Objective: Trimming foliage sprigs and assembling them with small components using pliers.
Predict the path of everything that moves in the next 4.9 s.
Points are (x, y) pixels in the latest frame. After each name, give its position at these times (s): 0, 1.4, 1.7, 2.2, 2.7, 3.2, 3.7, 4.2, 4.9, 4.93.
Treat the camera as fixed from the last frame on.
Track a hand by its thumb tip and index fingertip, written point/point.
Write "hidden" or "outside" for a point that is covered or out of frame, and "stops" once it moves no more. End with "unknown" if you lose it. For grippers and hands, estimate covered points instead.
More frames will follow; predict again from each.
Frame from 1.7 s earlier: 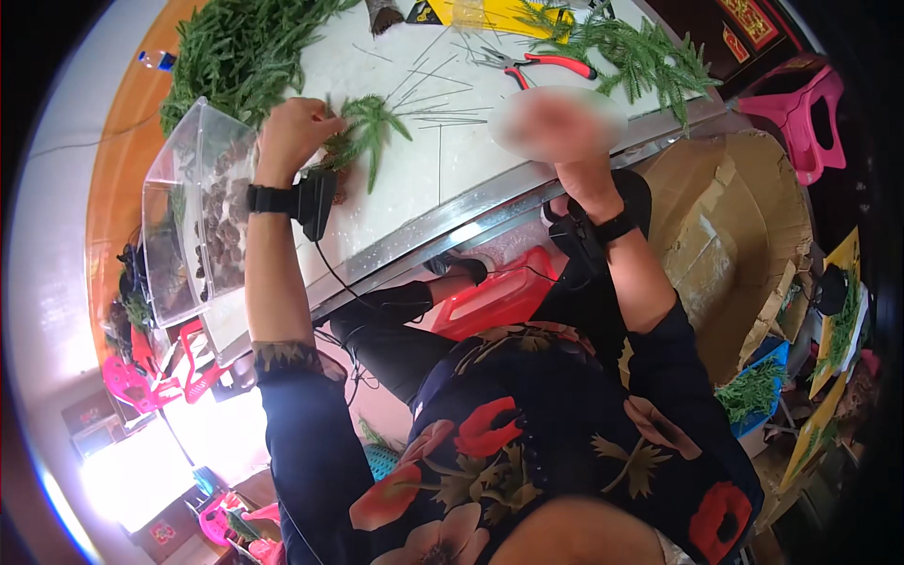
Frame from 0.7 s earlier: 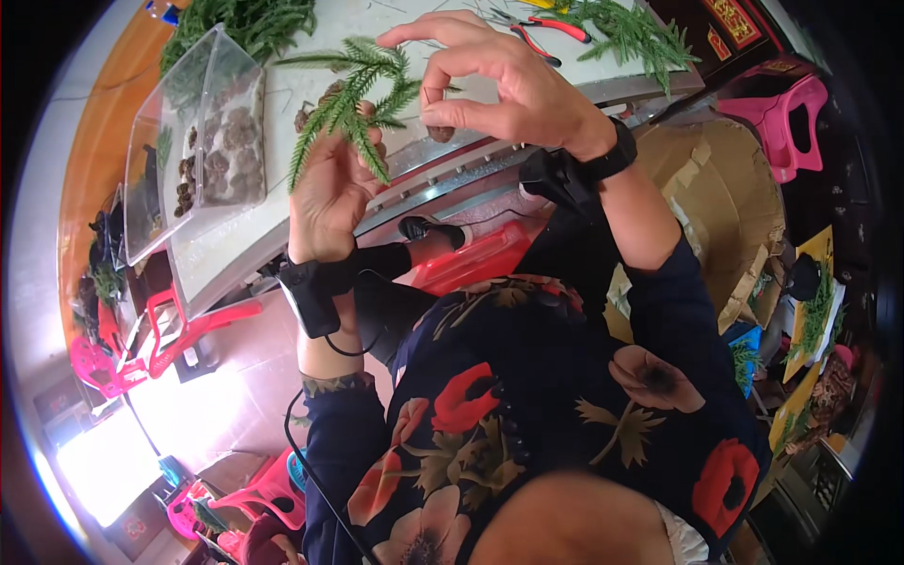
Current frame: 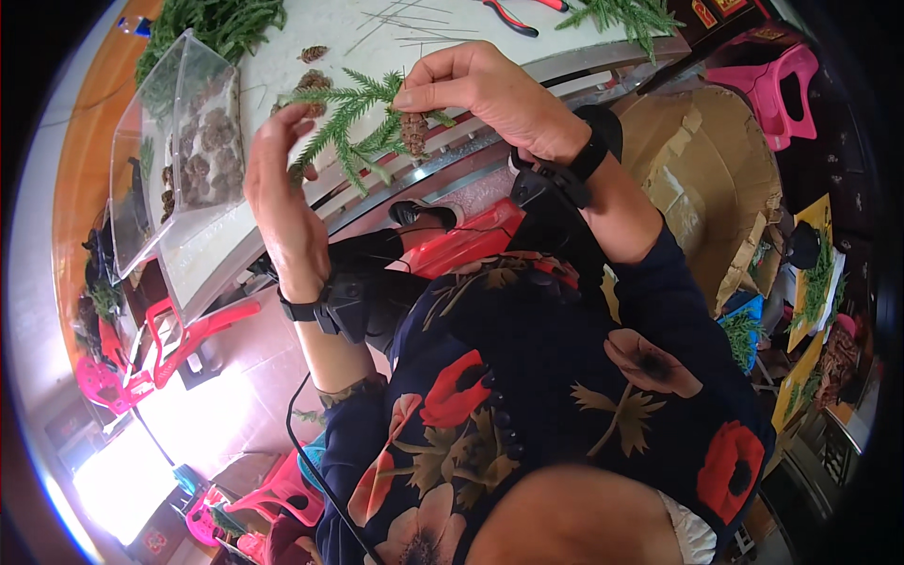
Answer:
green foliage sprig: (356, 110) (357, 115) (352, 146) (373, 142) (376, 155) (378, 160) (381, 131) (371, 109) (369, 119) (374, 121)
brown pine cone on wire: (414, 133) (419, 151) (412, 153) (401, 142) (398, 157) (400, 160) (432, 100) (454, 106) hidden hidden
left hand: (277, 120)/(300, 105) (333, 139)/(330, 132) (327, 145)/(322, 137) (364, 148)/(360, 130) (369, 164)/(354, 131) (370, 168)/(348, 128) (341, 134)/(348, 121) (324, 138)/(337, 123) (332, 140)/(345, 132) (336, 140)/(349, 133)
right hand: (402, 102)/(403, 114) (423, 129)/(422, 132) (413, 132)/(416, 135) (395, 119)/(390, 118) (396, 134)/(390, 138) (396, 138)/(394, 142) (440, 78)/(425, 81) (467, 83)/(450, 90) (428, 126)/(428, 120) (424, 126)/(425, 118)

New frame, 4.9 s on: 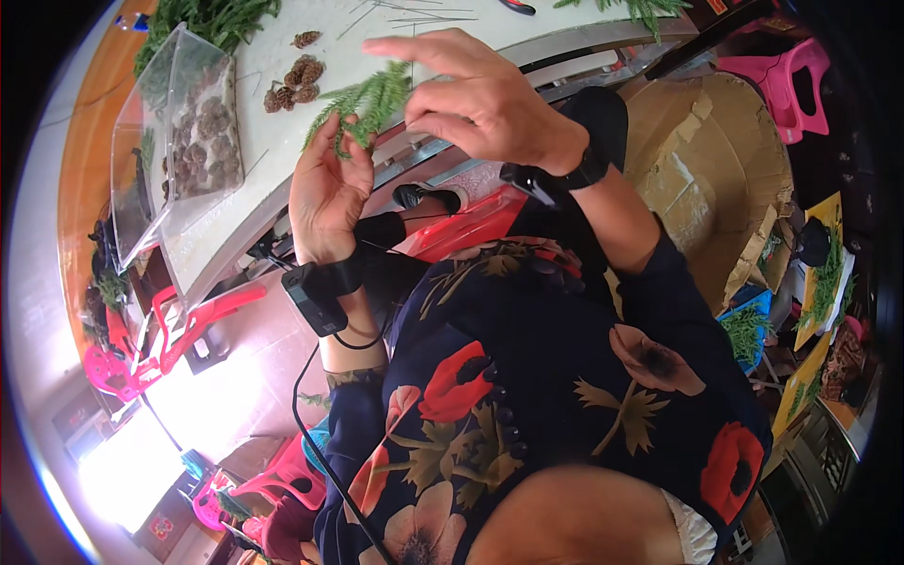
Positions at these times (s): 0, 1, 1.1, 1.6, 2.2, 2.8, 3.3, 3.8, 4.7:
green foliage sprig: (364, 103) (385, 112) (377, 105) (359, 105) (393, 120) (385, 112) (396, 135) (391, 139) (370, 157)
brown pine cone on wire: hidden (431, 121) (436, 106) (402, 168) hidden hidden hidden (404, 138) (388, 169)
left hand: (323, 125)/(338, 116) (354, 120)/(351, 110) (349, 119)/(345, 111) (347, 118)/(343, 106) (359, 134)/(355, 120) (359, 124)/(365, 116) (368, 132)/(381, 122) (368, 140)/(382, 131) (372, 161)/(365, 157)
right hand: (414, 106)/(415, 98) (431, 89)/(428, 106) (434, 83)/(431, 97) (395, 157)/(398, 150) (435, 88)/(432, 111) (412, 116)/(418, 112) (405, 127)/(413, 119) (408, 149)/(412, 118) (386, 155)/(377, 134)

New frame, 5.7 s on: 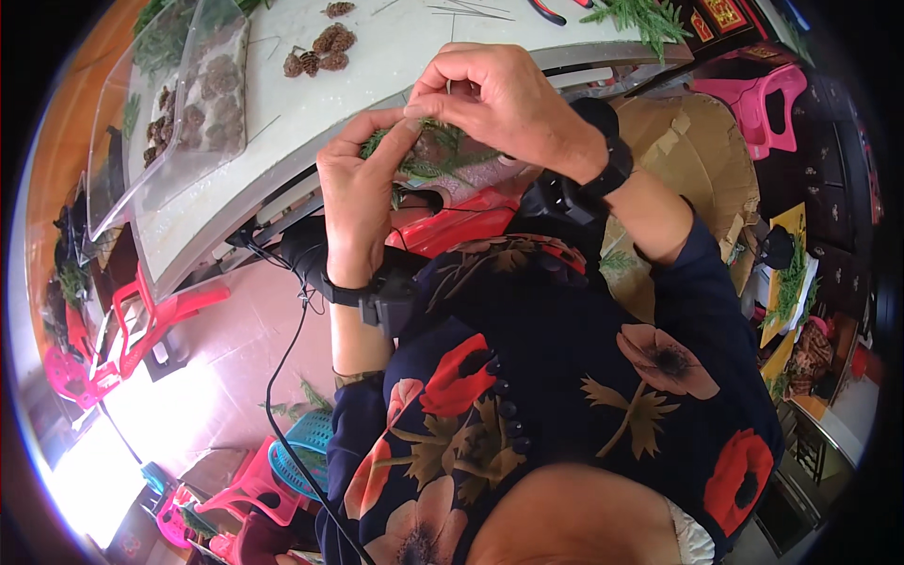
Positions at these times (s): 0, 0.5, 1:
green foliage sprig: (421, 147) (395, 215) (376, 221)
brown pine cone on wire: (428, 147) (384, 209) (361, 216)
left hand: (411, 119)/(415, 119) (385, 173)/(396, 167) (361, 170)/(371, 173)
right hand: (421, 104)/(429, 96) (395, 155)/(387, 150) (364, 156)/(349, 148)

